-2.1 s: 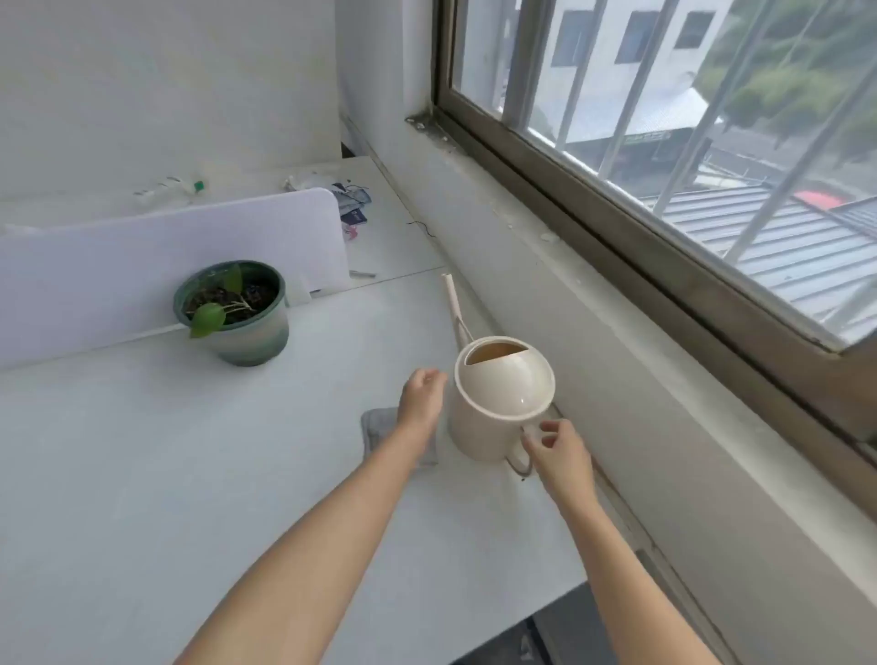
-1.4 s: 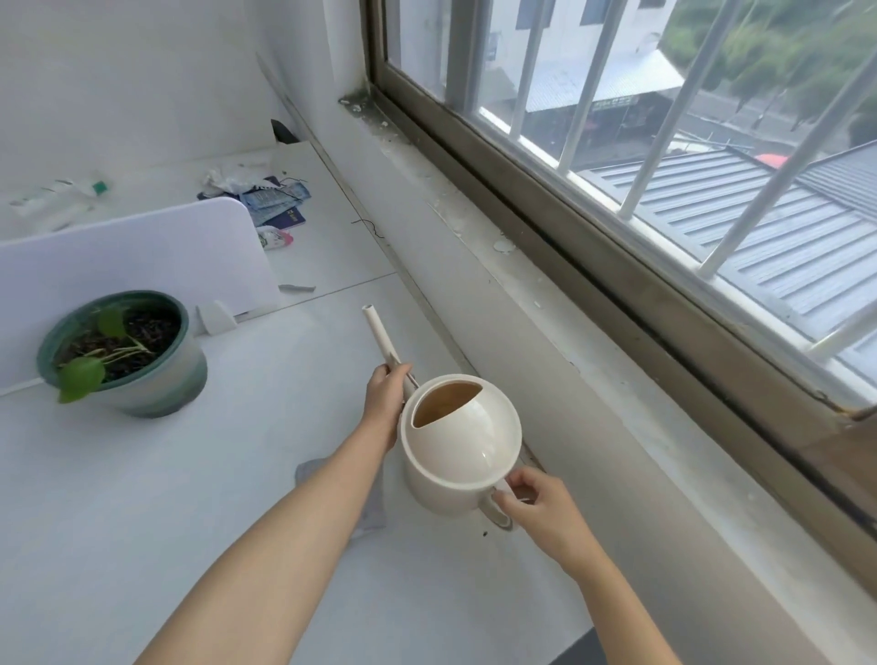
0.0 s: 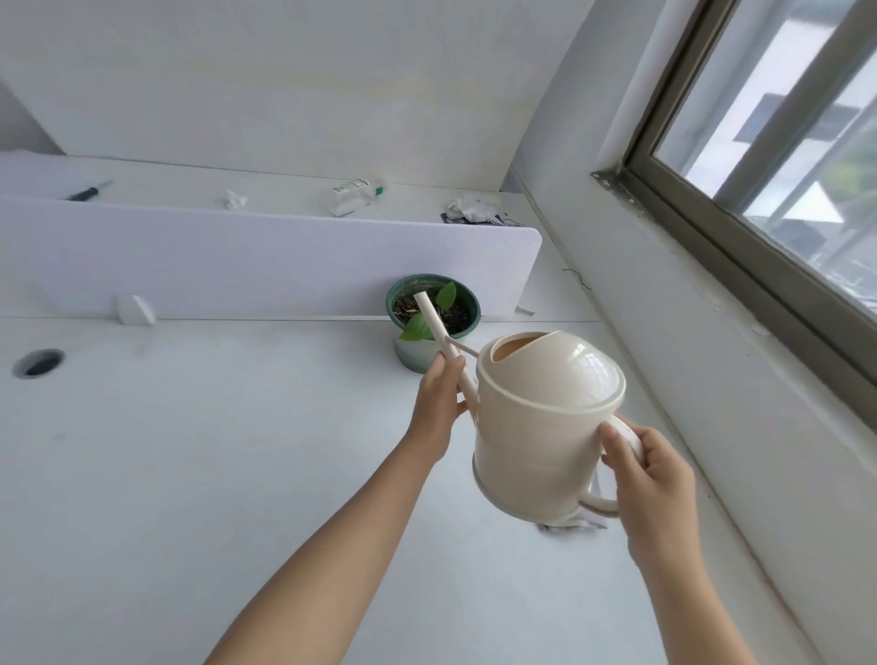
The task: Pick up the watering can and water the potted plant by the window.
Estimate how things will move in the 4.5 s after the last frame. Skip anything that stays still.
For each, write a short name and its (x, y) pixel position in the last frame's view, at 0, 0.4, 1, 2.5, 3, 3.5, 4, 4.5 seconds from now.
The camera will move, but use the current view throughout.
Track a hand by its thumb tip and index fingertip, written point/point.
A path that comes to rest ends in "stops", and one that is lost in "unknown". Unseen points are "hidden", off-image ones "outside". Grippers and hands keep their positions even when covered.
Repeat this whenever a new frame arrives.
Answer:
cream watering can: (544, 425) (529, 400) (554, 411) (563, 375) (553, 433) (480, 474) (431, 530) (402, 550)
left hand: (463, 360)/(473, 361) (466, 343)/(474, 348) (490, 353)/(502, 361) (504, 317)/(522, 324) (486, 359)/(496, 377) (384, 421)/(397, 426) (309, 521)/(312, 506) (280, 567)/(273, 548)
right hand: (603, 423)/(597, 419) (577, 390)/(576, 382) (601, 396)/(604, 385) (596, 348)/(601, 350) (602, 425)/(601, 426) (543, 491)/(534, 483) (501, 539)/(497, 546) (471, 572)/(465, 568)

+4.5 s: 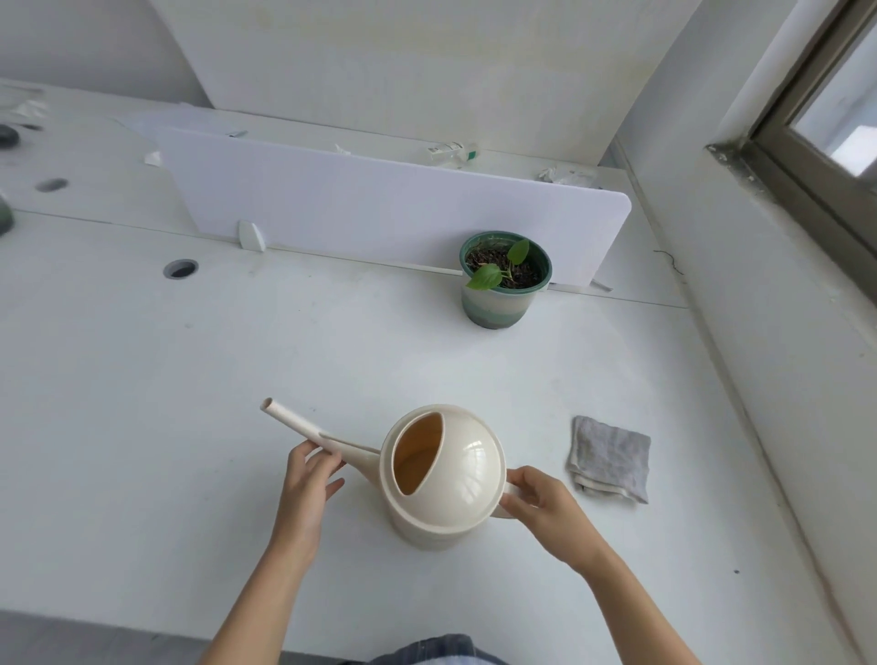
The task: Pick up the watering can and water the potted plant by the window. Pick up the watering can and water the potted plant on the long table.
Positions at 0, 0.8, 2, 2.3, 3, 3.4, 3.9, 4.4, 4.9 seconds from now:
left hand: (335, 447)/(332, 434) (443, 311)/(441, 305) (469, 266)/(473, 262) (466, 234)/(462, 246) (485, 264)/(461, 259) (460, 270)/(453, 268) (337, 353)/(366, 350) (267, 438)/(279, 421) (325, 426)/(325, 415)
right hand: (498, 495)/(492, 488) (563, 353)/(558, 348) (547, 265)/(548, 260) (542, 279)/(544, 268) (559, 254)/(540, 261) (558, 282)/(554, 277) (555, 397)/(543, 404) (505, 474)/(492, 482) (493, 477)/(498, 502)

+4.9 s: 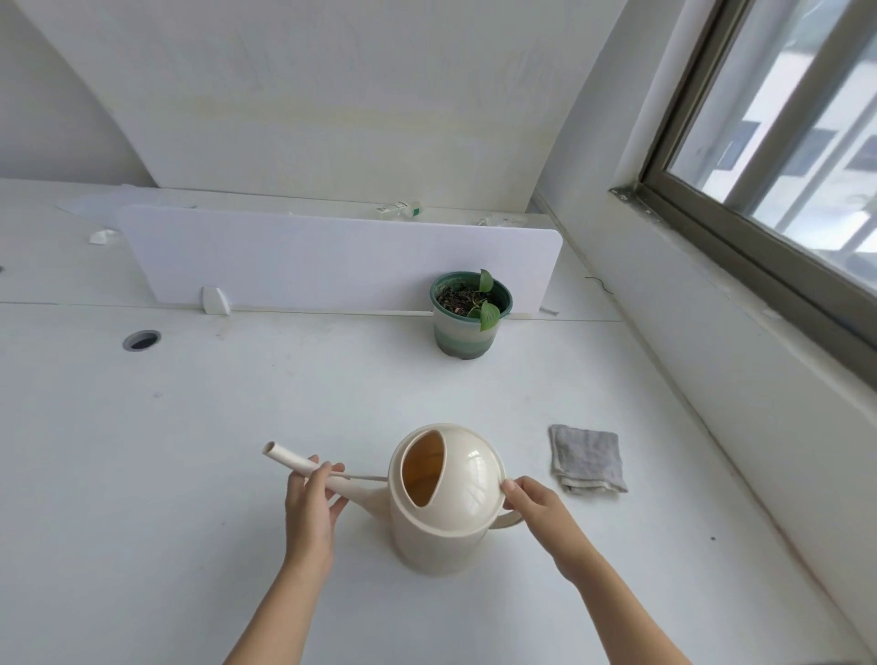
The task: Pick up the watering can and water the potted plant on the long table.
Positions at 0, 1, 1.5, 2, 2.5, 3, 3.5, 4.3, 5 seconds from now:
cream watering can: (444, 495) (436, 582) outside outside outside outside outside outside outside
left hand: (325, 464)/(323, 454) outside unknown
right hand: (494, 482)/(501, 506) (542, 544)/(535, 555) outside outside outside outside outside outside outside

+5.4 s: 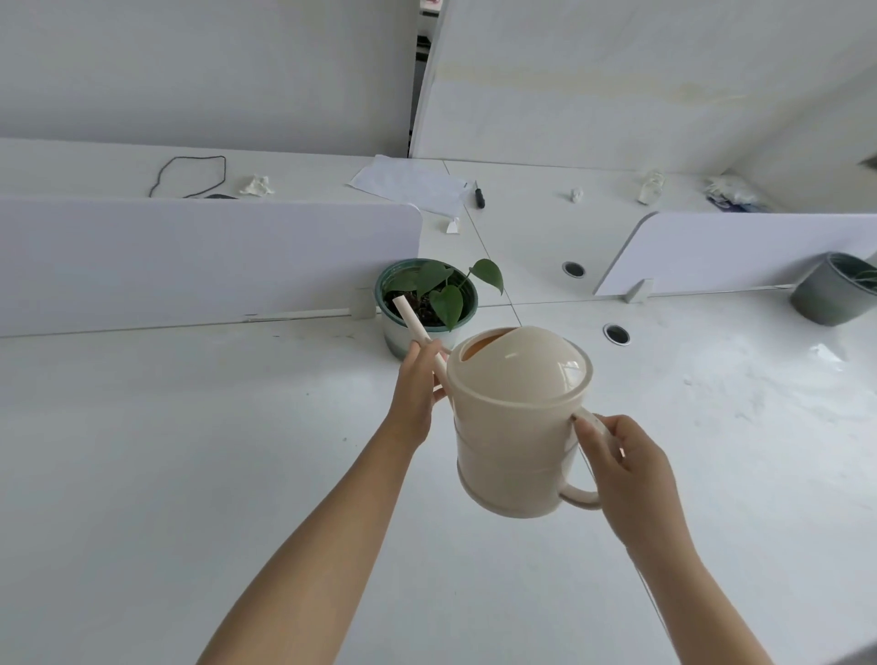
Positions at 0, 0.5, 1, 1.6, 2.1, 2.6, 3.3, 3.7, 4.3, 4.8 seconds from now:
cream watering can: (518, 421) (533, 430) (562, 404) (540, 406) (497, 401) (550, 430) (525, 505) (466, 524) (407, 533) (395, 557)
left hand: (442, 342)/(448, 349) (457, 346)/(466, 361) (488, 320)/(496, 341) (465, 335)/(465, 349) (430, 327)/(431, 342) (481, 340)/(483, 365) (423, 434)/(434, 431) (348, 509)/(329, 476) (264, 578)/(241, 551) (226, 596)/(256, 572)
right hand: (581, 417)/(576, 438) (598, 423)/(592, 436) (616, 385)/(617, 402) (584, 380)/(593, 399) (541, 386)/(546, 403) (608, 428)/(612, 443) (609, 555)/(600, 562) (548, 563)/(540, 572) (483, 556)/(471, 556) (518, 503)/(505, 486)

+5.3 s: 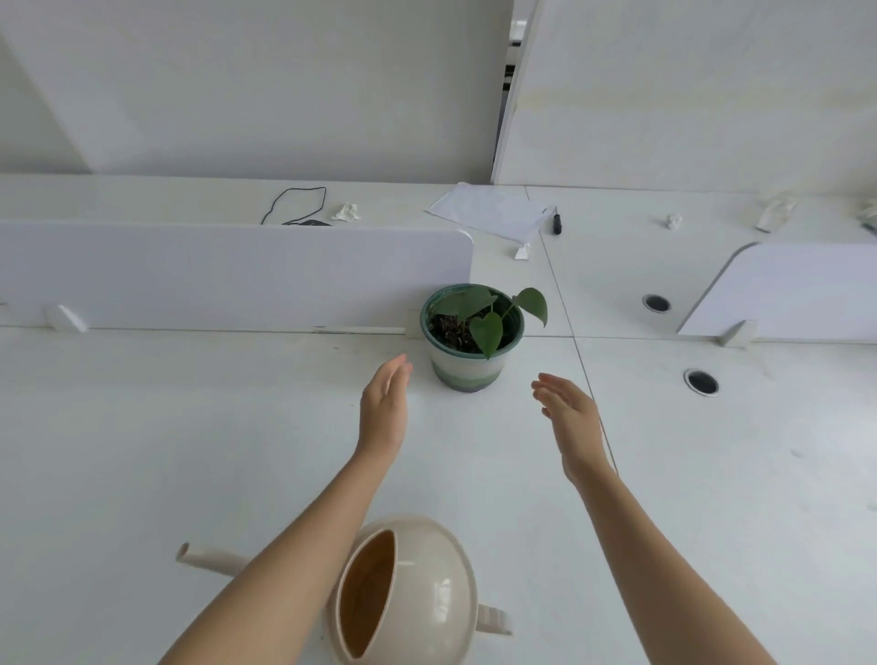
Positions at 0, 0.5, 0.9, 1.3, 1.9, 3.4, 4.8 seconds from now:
cream watering can: (406, 596) (406, 596) (406, 596) (406, 596) (406, 596) (437, 590) hidden
left hand: (402, 368)/(406, 356) (435, 315)/(417, 308) (426, 331)/(405, 322) (438, 317)/(412, 309) (325, 371)/(329, 343) (193, 581)/(213, 536) unknown
right hand: (537, 395)/(532, 374) (510, 340)/(510, 317) (524, 315)/(518, 316) (509, 329)/(519, 319) (559, 383)/(551, 366) (485, 661)/outside unknown

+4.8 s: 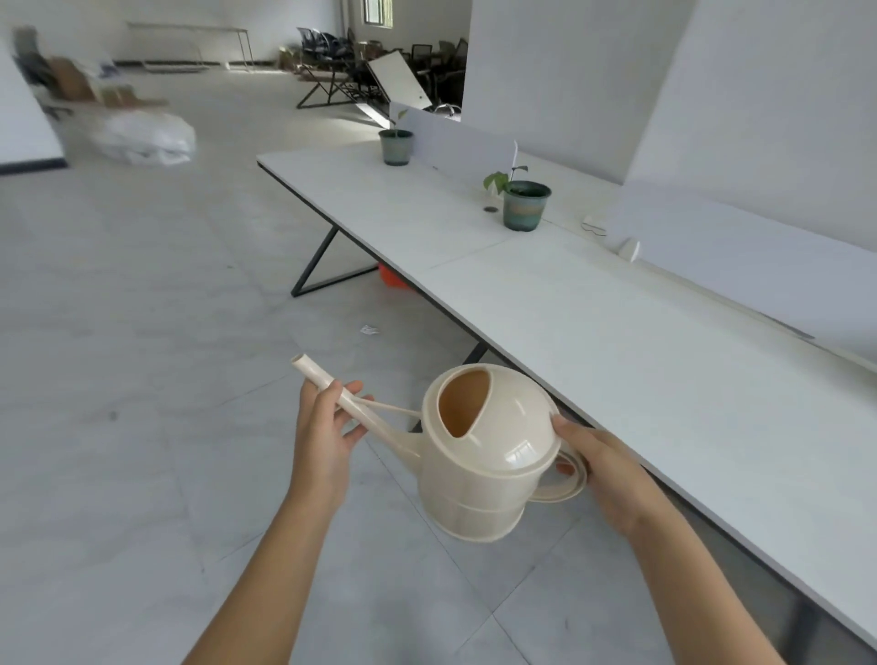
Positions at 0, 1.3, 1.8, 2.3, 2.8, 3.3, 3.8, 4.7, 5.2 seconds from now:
cream watering can: (485, 450) (409, 276) (443, 269) (487, 258) (530, 258) (536, 266) (530, 268) (533, 262) (505, 273)
left hand: (336, 379)/(334, 361) (312, 196)/(307, 187) (370, 180)/(373, 173) (433, 171)/(440, 170) (488, 176)/(498, 172) (503, 185)/(508, 188) (503, 188)/(503, 187) (506, 186)/(506, 186) (481, 186)/(486, 191)
right hand: (548, 418)/(536, 453) (392, 201)/(387, 223) (423, 194)/(415, 207) (469, 191)/(466, 201) (501, 185)/(492, 185) (507, 179)/(498, 186) (504, 175)/(499, 190) (506, 165)/(501, 178) (484, 188)/(477, 190)

